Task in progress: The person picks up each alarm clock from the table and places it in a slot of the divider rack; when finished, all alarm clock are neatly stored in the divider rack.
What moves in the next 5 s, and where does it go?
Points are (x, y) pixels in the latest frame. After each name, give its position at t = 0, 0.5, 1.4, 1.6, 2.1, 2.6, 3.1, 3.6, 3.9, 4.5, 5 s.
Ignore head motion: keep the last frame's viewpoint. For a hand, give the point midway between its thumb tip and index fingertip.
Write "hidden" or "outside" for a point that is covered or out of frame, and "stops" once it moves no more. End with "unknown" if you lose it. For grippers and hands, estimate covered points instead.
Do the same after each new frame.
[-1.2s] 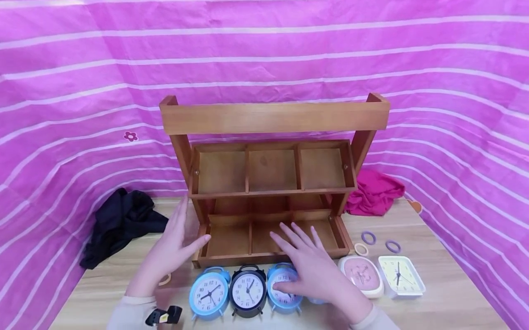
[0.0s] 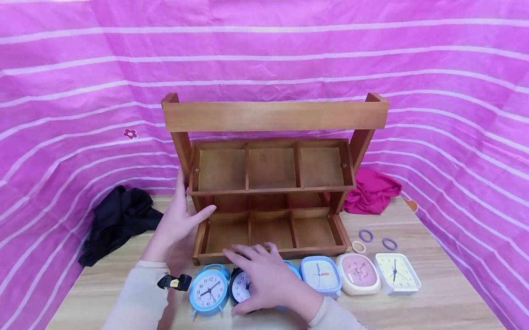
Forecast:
round light blue alarm clock: (209, 290) (209, 290) (210, 289) (209, 289) (206, 289) (204, 285) (211, 272) (223, 238) (226, 230) (225, 233) (226, 238)
left hand: (194, 186) (197, 182) (197, 172) stops
right hand: (221, 283) (206, 295) (201, 294) (200, 294) (198, 295) (196, 289) (203, 277) (216, 241) (219, 233) (219, 236) (221, 237)

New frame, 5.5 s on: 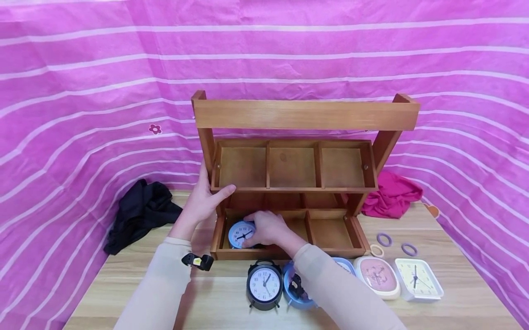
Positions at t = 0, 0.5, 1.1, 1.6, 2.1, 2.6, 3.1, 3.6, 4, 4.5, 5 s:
round black alarm clock: (264, 284) (264, 284) (264, 284) (265, 282) (265, 282) (265, 283) (261, 280) (261, 267) (271, 246) (282, 230) (286, 226)
right hand: (239, 235) (236, 233) (242, 263) (250, 282) (254, 289) (255, 291) (251, 286) (251, 273) (262, 251) (273, 233) (279, 229)

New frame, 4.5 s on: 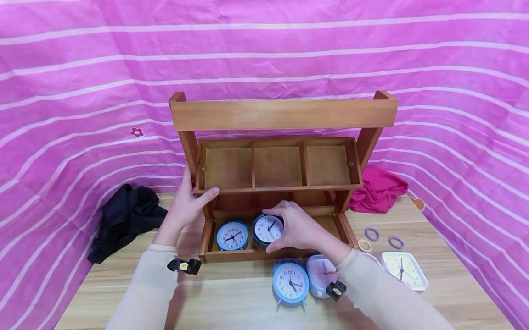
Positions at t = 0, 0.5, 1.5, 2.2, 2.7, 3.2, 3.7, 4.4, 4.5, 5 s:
right hand: (260, 234) (267, 229) (270, 233) (271, 235) (269, 232) (261, 240) (272, 256) (280, 286) (280, 290) (280, 291)

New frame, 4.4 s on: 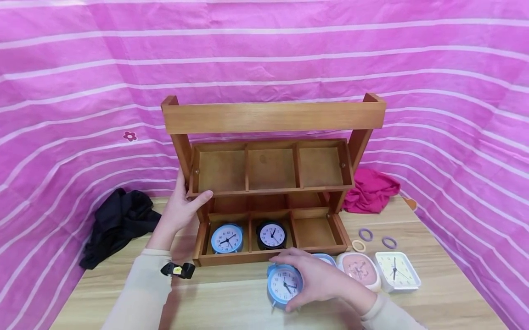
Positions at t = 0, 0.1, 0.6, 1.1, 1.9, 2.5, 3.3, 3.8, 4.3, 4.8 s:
round light blue alarm clock: (285, 285) (285, 285) (285, 285) (285, 285) (282, 281) (289, 266) (309, 229) (313, 226) (314, 228) (315, 231)
right hand: (274, 288) (274, 291) (274, 293) (275, 292) (273, 288) (280, 270) (300, 233) (306, 230) (308, 234) (309, 234)

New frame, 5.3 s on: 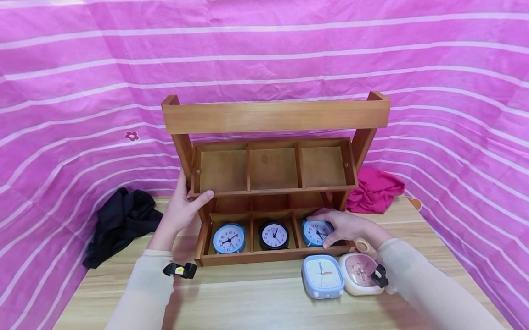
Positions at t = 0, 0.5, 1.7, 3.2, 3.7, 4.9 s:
square pale blue alarm clock: (323, 276) (323, 276) (323, 276) (316, 277) (304, 238) (235, 164)
right hand: (312, 234) (311, 230) (310, 294) (309, 284) (296, 246) (223, 171)

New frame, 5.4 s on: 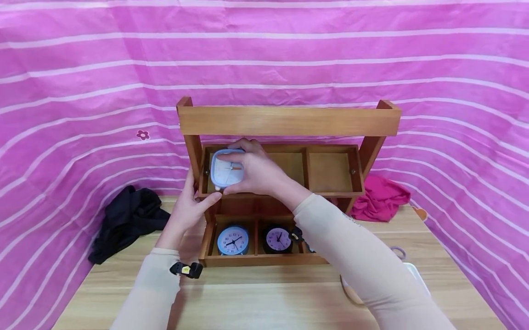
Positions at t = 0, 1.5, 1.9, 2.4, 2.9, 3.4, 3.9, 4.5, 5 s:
pink and cream alarm clock: (353, 289) (353, 289) (353, 289) (353, 289) (353, 289) (366, 281) (364, 280) (361, 282) (354, 255)
right hand: (217, 176) (243, 189) (263, 210) (301, 235) (332, 268) (347, 286) (349, 287) (347, 290) (340, 261)

